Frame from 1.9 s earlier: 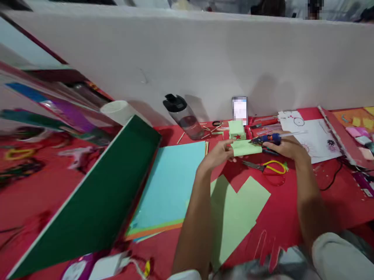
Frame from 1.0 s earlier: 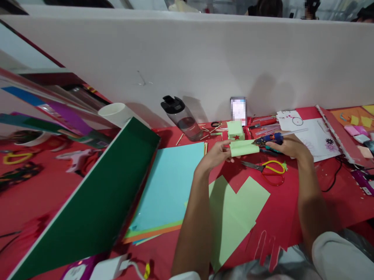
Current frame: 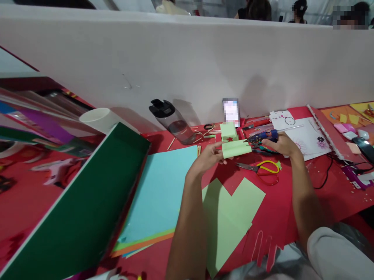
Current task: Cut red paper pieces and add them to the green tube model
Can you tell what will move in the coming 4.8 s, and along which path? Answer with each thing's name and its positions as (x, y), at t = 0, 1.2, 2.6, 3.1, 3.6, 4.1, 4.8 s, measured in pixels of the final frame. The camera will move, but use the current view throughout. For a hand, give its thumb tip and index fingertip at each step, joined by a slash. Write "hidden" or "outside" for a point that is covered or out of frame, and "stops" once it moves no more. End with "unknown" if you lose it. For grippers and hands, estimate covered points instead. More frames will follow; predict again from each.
blue hot glue gun: (266, 137) (287, 133) stops
left hand: (232, 155)/(234, 146) (233, 156)/(234, 146) (238, 155)/(238, 147) (237, 155)/(238, 150) (237, 154)/(239, 156) (241, 156)/(241, 155) (239, 157)/(241, 157)
right hand: (260, 140)/(262, 141) (283, 139)/(289, 142) (250, 155)/(243, 147) (248, 155)/(243, 154) (247, 152)/(240, 149) (248, 153)/(242, 150) (247, 152)/(243, 151)

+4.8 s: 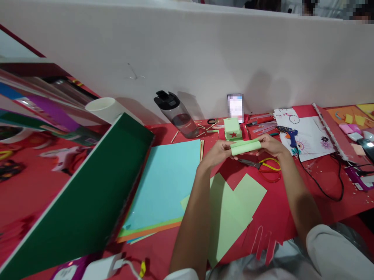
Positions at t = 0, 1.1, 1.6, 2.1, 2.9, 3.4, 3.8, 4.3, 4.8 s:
light green paper tube: (246, 147) (244, 148) (245, 148) (243, 155) (240, 165) (243, 154) (242, 145) stops
left hand: (243, 153)/(244, 153) (242, 153)/(246, 147) (242, 152)/(246, 146) (230, 159)/(236, 160) (230, 172)/(239, 169) (232, 157)/(240, 156) (232, 144)/(234, 144) (230, 146)/(234, 144) (232, 149)/(238, 146)
right hand: (251, 149)/(246, 147) (250, 148)/(245, 146) (250, 148)/(245, 144) (254, 157)/(251, 158) (256, 163)/(253, 167) (252, 154)/(248, 156) (252, 145)/(248, 145) stops

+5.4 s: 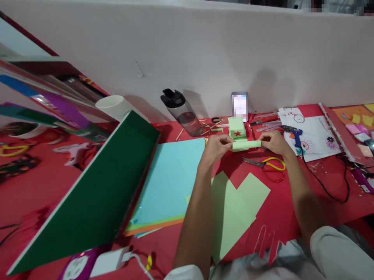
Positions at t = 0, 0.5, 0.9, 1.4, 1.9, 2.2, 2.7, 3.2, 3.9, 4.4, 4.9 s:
light green paper tube: (247, 145) (250, 149) (244, 155) (224, 163) (218, 161) stops
yellow-handled scissors: (265, 164) (265, 164) (265, 164) (256, 167) (278, 168) (294, 168) (315, 178) (334, 191) stops
red paper sheet with cutouts: (275, 214) (275, 214) (275, 214) (275, 214) (275, 214) (275, 214) (275, 214) (275, 214) (275, 214) (276, 192) (296, 158)
small light green paper sheet: (251, 196) (251, 196) (251, 196) (251, 196) (251, 196) (251, 196) (253, 196) (254, 198) (244, 192) (227, 198) (233, 198)
left hand: (234, 145)/(234, 146) (233, 150)/(232, 151) (228, 156)/(236, 157) (208, 165)/(218, 163) (201, 165)/(213, 159) (204, 159)/(212, 154) (247, 184)/(254, 174) (247, 182)/(253, 174) (229, 178)/(228, 172) (212, 186)/(217, 175) (212, 186)/(217, 178)
right hand: (260, 143)/(259, 145) (263, 149)/(262, 151) (259, 153)/(260, 155) (254, 167)/(253, 161) (270, 163)/(264, 156) (285, 167)/(280, 162) (282, 163)/(280, 157) (266, 170)/(267, 157) (269, 164)/(266, 155) (273, 154)/(269, 156) (314, 136)/(314, 138)

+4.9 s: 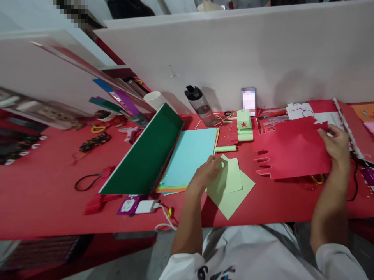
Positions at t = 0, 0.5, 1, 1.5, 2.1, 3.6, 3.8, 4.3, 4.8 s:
light green paper tube: (226, 149) (226, 149) (226, 149) (226, 149) (226, 149) (239, 144) (244, 147) (245, 154) (247, 152)
red paper sheet with cutouts: (295, 149) (263, 175) (256, 187) (262, 187) (260, 186) stops
dark blue-gray pen: (268, 139) (268, 139) (268, 139) (268, 139) (268, 139) (268, 139) (268, 139) (266, 139) (258, 150)
left hand: (218, 169)/(223, 163) (226, 162)/(232, 156) (244, 164)/(245, 157) (246, 167)/(246, 155) (244, 163)/(246, 161) (239, 149)/(240, 142) (245, 151)/(245, 145) (246, 158)/(248, 150) (244, 158)/(248, 150)
right hand: (316, 130)/(318, 132) (279, 139)/(281, 138) (260, 154)/(258, 149) (262, 149)/(258, 149) (264, 147)/(256, 147) (267, 144)/(264, 141) (266, 144)/(264, 140) (271, 143)/(265, 137) (251, 153)/(249, 151)

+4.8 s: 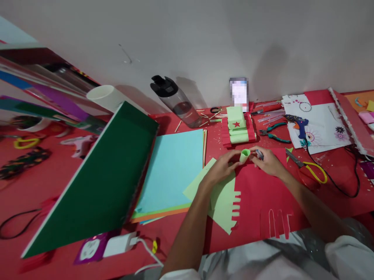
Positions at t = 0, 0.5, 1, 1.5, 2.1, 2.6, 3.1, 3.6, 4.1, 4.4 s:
dark blue-gray pen: (259, 155) (257, 157) (260, 151) (263, 147) (268, 147) (262, 155) (261, 156) (265, 146) (264, 151) (259, 155)
left hand: (242, 163)/(245, 152) (244, 163)/(245, 157) (246, 164)/(245, 160) (245, 164)/(244, 158) (245, 164)/(244, 155) (238, 159)/(241, 149) (236, 164)/(245, 152) (236, 168)/(248, 156) stops
right hand: (250, 157)/(246, 154) (249, 159)/(243, 156) (255, 148)/(252, 152) (258, 147)/(261, 146) (264, 148)/(262, 139) (255, 154)/(247, 152) (262, 160)/(253, 144) (258, 148)/(256, 147) (251, 155)/(255, 156) (249, 160)/(250, 160)

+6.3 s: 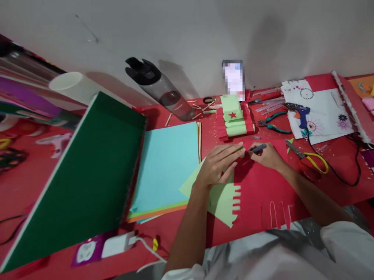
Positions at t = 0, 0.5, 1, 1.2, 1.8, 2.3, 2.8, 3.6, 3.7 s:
left hand: (234, 162)/(247, 151) (235, 162)/(247, 151) (235, 162)/(247, 151) (235, 161)/(247, 151) (201, 136)/(200, 133) (211, 141)/(211, 136) (221, 150)/(230, 146) (221, 151)/(232, 143) (223, 151)/(234, 146)
right hand: (249, 154)/(250, 155) (250, 153)/(250, 154) (249, 154)/(250, 156) (248, 155)/(249, 156) (250, 146)/(254, 148) (250, 149)/(252, 150) stops

